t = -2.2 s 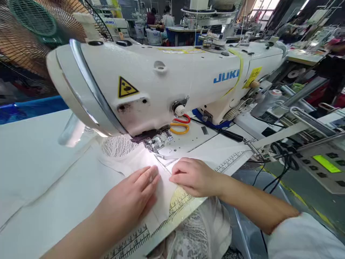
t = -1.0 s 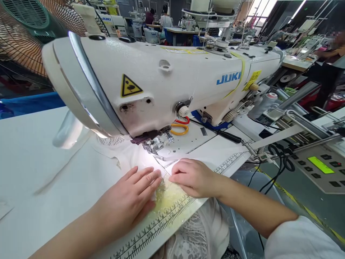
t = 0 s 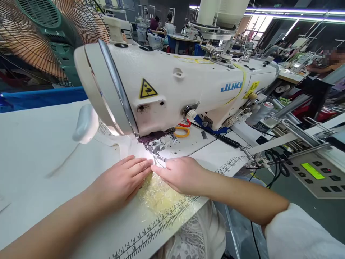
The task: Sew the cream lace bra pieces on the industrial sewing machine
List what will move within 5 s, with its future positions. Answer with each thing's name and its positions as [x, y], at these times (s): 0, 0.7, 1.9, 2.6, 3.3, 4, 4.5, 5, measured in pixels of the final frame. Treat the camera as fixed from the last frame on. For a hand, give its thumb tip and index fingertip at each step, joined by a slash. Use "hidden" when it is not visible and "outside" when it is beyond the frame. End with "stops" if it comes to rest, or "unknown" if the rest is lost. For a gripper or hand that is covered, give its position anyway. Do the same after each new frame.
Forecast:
cream lace bra piece: [112, 139] [107, 132] [89, 124] [100, 126] stops
left hand: [141, 180]/[154, 171] [140, 177]/[154, 167] [125, 137]/[121, 132] unknown
right hand: [164, 178]/[154, 169] [158, 176]/[155, 162] [157, 175]/[153, 161] [158, 177]/[156, 163] [124, 240]/[130, 229] outside unknown

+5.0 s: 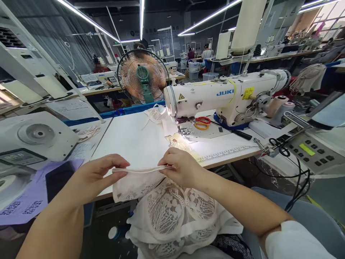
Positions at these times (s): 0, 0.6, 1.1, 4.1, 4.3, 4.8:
cream lace bra piece: [137, 183] [133, 202] [141, 192] [159, 179] [164, 177] [140, 164]
left hand: [126, 173]/[127, 167] [122, 171]/[127, 170] [121, 170]/[127, 159] unknown
right hand: [160, 171]/[157, 170] [165, 179]/[168, 181] [168, 178]/[173, 170] [199, 157]/[205, 154] [201, 159]/[201, 146] [185, 146]/[184, 145]

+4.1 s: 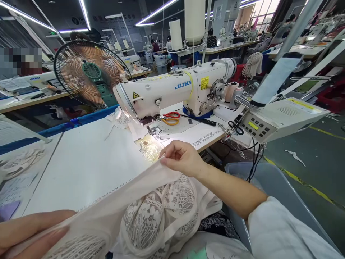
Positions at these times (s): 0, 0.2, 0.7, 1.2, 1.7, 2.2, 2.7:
cream lace bra piece: [94, 219] [103, 212] [83, 197] [79, 190] [91, 197] [90, 196] [102, 160]
right hand: [156, 166]/[167, 158] [159, 167]/[161, 151] [149, 153]/[147, 152] [144, 146]/[144, 144] [152, 150]/[150, 151] [147, 152]/[147, 148] [155, 146]/[151, 149]

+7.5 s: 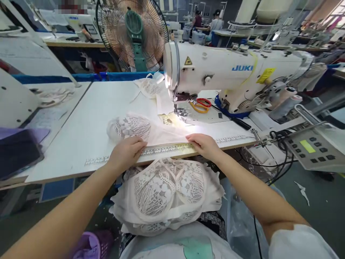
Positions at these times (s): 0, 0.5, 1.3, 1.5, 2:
left hand: [143, 145]/[146, 146] [141, 149]/[150, 150] [142, 150]/[149, 149] [140, 152]/[149, 150] [144, 153]/[150, 151]
right hand: [191, 140]/[186, 143] [196, 139]/[191, 141] stops

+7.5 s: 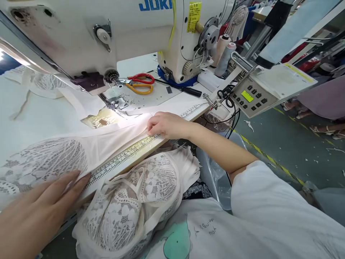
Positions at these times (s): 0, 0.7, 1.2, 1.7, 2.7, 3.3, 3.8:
cream lace bra piece: [75, 155] [71, 160] [71, 164] [72, 165] [71, 165] [72, 163] [71, 161]
right hand: [157, 131]/[149, 138] [159, 138]/[149, 141] [107, 186]/[99, 187] [106, 185]/[96, 182] [110, 185]/[97, 180] [105, 188]/[95, 180] [118, 175]/[98, 173]

